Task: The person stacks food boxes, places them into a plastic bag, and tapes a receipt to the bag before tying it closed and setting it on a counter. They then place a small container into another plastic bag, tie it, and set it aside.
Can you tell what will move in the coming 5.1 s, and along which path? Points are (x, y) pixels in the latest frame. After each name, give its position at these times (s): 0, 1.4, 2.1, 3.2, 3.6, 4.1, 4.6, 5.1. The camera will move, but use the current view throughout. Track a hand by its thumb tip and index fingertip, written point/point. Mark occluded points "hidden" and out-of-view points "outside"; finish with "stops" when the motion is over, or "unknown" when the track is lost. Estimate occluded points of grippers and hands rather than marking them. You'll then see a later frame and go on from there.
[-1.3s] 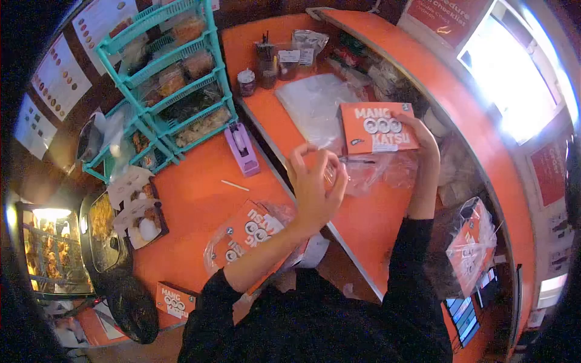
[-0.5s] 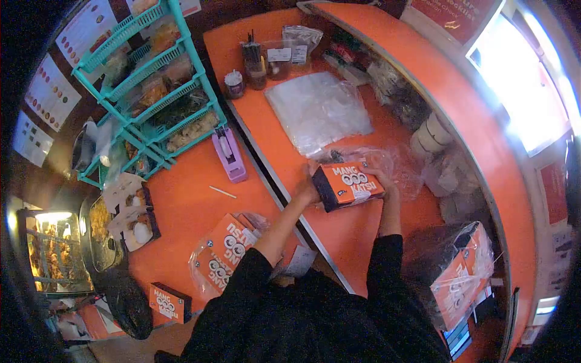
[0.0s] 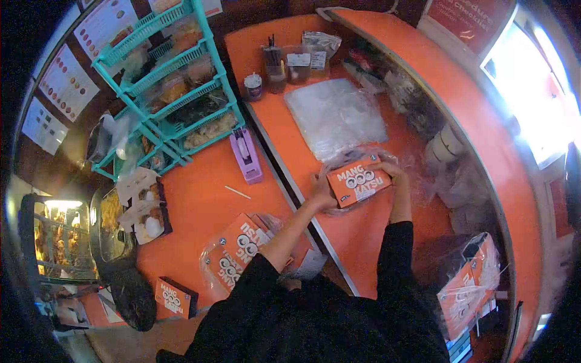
orange Mang Katsu food box: (359, 181) (197, 234) (195, 240) hidden hidden hidden (207, 183) (200, 175)
orange Mang Katsu food box: (176, 297) (176, 297) (176, 297) (165, 252) (181, 249) (165, 247) (188, 169) (188, 162)
small clear plastic bag: (354, 168) (183, 234) (174, 243) (182, 251) (190, 239) (162, 243) (181, 170) (175, 159)
left hand: (345, 203)/(333, 166) (155, 267)/(137, 245) (140, 278)/(128, 262) (162, 282)/(144, 257) (164, 265)/(141, 244) (114, 255)/(117, 262) (132, 160)/(140, 166) (134, 239)/(134, 236)
right hand: (367, 165)/(368, 160) (184, 239)/(183, 223) (160, 246)/(161, 234) (163, 261)/(142, 247) (182, 263)/(158, 254) (164, 225)/(171, 211) (191, 139)/(192, 130) (141, 205)/(131, 196)

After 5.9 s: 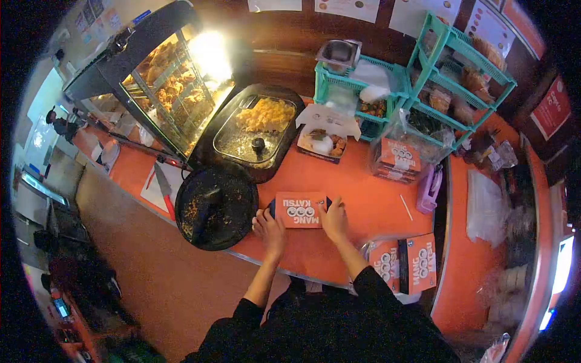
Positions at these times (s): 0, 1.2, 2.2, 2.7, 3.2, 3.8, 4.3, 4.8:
orange Mang Katsu food box: (300, 210) (300, 209) (292, 222) (289, 229) stops
orange Mang Katsu food box: (324, 138) (324, 138) (326, 141) (336, 176) (333, 174) (333, 174) (332, 175) (331, 186)
left hand: (277, 216)/(265, 211) (284, 190)/(284, 189) (317, 224)/(317, 202) (318, 202)/(310, 182) (313, 169)/(305, 169) (311, 171)/(310, 174) (319, 154)/(317, 160) (342, 185)/(341, 170)
right hand: (320, 205)/(338, 199) (320, 191)/(322, 190) (355, 141)/(360, 129) (324, 197)/(336, 170) (348, 179)/(355, 183) (354, 179)/(359, 179) (356, 164)/(358, 166) (347, 175)/(361, 165)

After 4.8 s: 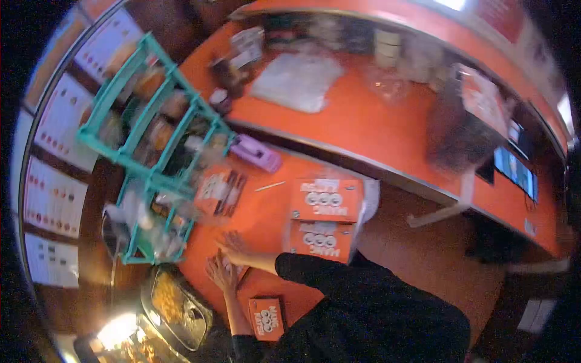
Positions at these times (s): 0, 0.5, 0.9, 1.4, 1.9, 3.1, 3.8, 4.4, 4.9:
long white label paper strip: (449, 207) (449, 207) (454, 159) (464, 159) (471, 161) (489, 177) (466, 194) stops
white order sticker: hidden hidden hidden (484, 150) (496, 147) hidden (356, 331) (279, 316) (278, 313)
white order sticker: hidden hidden hidden hidden hidden hidden (354, 302) (241, 290) (240, 292)
left hand: (230, 260)/(217, 255) (198, 249)/(196, 253) (480, 193)/(482, 191) (483, 152)/(475, 146) (491, 156)/(488, 149) (488, 159)/(489, 157) (272, 304)/(254, 313) (285, 305)/(264, 316) (287, 321)/(259, 324)
right hand: (222, 250)/(214, 237) (513, 190)/(505, 195) (475, 150)/(481, 143) (491, 153)/(492, 146) (499, 147)/(500, 143) (507, 157)/(510, 153) (365, 323)/(368, 299) (275, 308)/(252, 282) (273, 307)/(250, 288)

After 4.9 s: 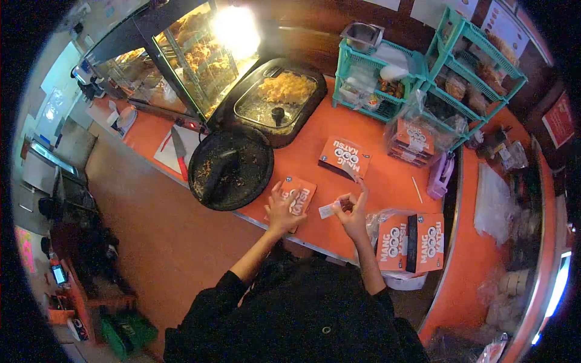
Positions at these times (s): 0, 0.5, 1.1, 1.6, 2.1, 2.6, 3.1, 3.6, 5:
orange Mang Katsu food box: (292, 201) (299, 193) (303, 182) (301, 192) (291, 195) (287, 199) stops
orange Mang Katsu food box: (345, 159) (345, 159) (345, 159) (344, 158) (343, 159) (332, 152) (332, 163) (329, 165) (400, 245)
white order sticker: (329, 210) (306, 184) (307, 169) (310, 199) (303, 199) hidden hidden hidden hidden
white order sticker: (352, 172) (319, 145) (341, 129) (355, 128) (358, 143) (385, 152) (344, 145) (332, 154) (395, 254)
left hand: (301, 216)/(299, 188) (301, 198)/(298, 160) (300, 190)/(303, 152) (303, 209)/(312, 191) (306, 204)/(302, 183) (335, 164)/(348, 143) (340, 153)/(347, 136) (324, 172)/(336, 142) (357, 216)/(373, 211)
right hand: (335, 205)/(357, 182) (309, 184)/(323, 150) (300, 174)/(345, 144) (341, 156)/(362, 124) (339, 153)/(360, 136) (373, 164)/(391, 154) (351, 141)/(357, 135) (348, 142)/(384, 129) (409, 265)/(409, 277)

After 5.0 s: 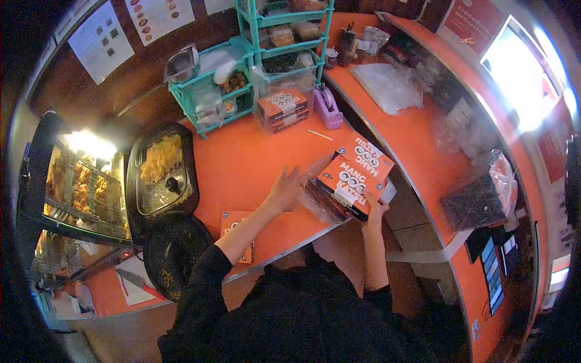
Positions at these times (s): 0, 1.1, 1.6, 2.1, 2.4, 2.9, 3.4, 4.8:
orange Mang Katsu food box: (237, 236) (238, 236) (323, 185) (352, 169) (345, 168) stops
orange Mang Katsu food box: (346, 184) (348, 194) (348, 194) (348, 194) (348, 194) (348, 194) (348, 194) (343, 201)
large clear plastic bag: (336, 192) (336, 192) (336, 192) (335, 193) (349, 184) (350, 184) (351, 181) (336, 192)
orange Mang Katsu food box: (368, 158) (368, 158) (368, 158) (368, 158) (368, 158) (368, 158) (368, 158) (370, 178)
white order sticker: hidden hidden (338, 184) (372, 169) (371, 171) (371, 171) (371, 171) (356, 173)
white order sticker: (349, 193) (332, 192) hidden hidden hidden hidden hidden hidden
left hand: (294, 199)/(301, 183) (254, 241)/(227, 215) (333, 197)/(331, 143) (379, 154)/(367, 124) (380, 146)/(368, 141) (387, 143)/(376, 142) (307, 148)/(302, 149) (348, 219)/(334, 210)
right hand: (366, 190)/(377, 196) (283, 220)/(282, 212) (402, 194)/(401, 192) (378, 164)/(378, 164) (391, 160)/(391, 160) (387, 169)/(387, 170) (393, 155)/(392, 154) (380, 177)/(371, 169)

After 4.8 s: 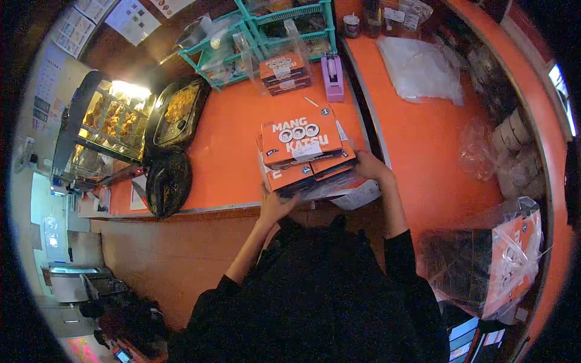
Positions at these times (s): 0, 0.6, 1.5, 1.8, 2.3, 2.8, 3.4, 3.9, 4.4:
orange Mang Katsu food box: (301, 139) (301, 139) (300, 138) (300, 138) (300, 138) (300, 138) (300, 138) (300, 138) (290, 139)
large clear plastic bag: (309, 168) (309, 167) (306, 159) (308, 159) (313, 156) (306, 147) (295, 147) (309, 169) (291, 152)
orange Mang Katsu food box: (334, 163) (332, 165) (328, 165) (328, 165) (328, 165) (328, 165) (328, 165) (328, 165) (316, 167)
white order sticker: (307, 151) (305, 150) (305, 152) (305, 152) (305, 152) (305, 152) (305, 152) (305, 152) (295, 153)
left hand: (294, 199)/(286, 184) (291, 194)/(277, 207) (258, 170)/(258, 170) (262, 171)/(264, 161) (254, 135)/(272, 140) (256, 149)/(255, 135) (238, 155)/(232, 133) (265, 216)/(264, 218) (192, 131)/(208, 129)
right hand: (351, 167)/(345, 155) (351, 168)/(349, 156) (345, 120)/(346, 115) (342, 126)/(343, 126) (335, 109)/(334, 114) (325, 102)/(324, 92) (345, 102)/(345, 104) (362, 167)/(363, 162) (350, 66)/(336, 83)

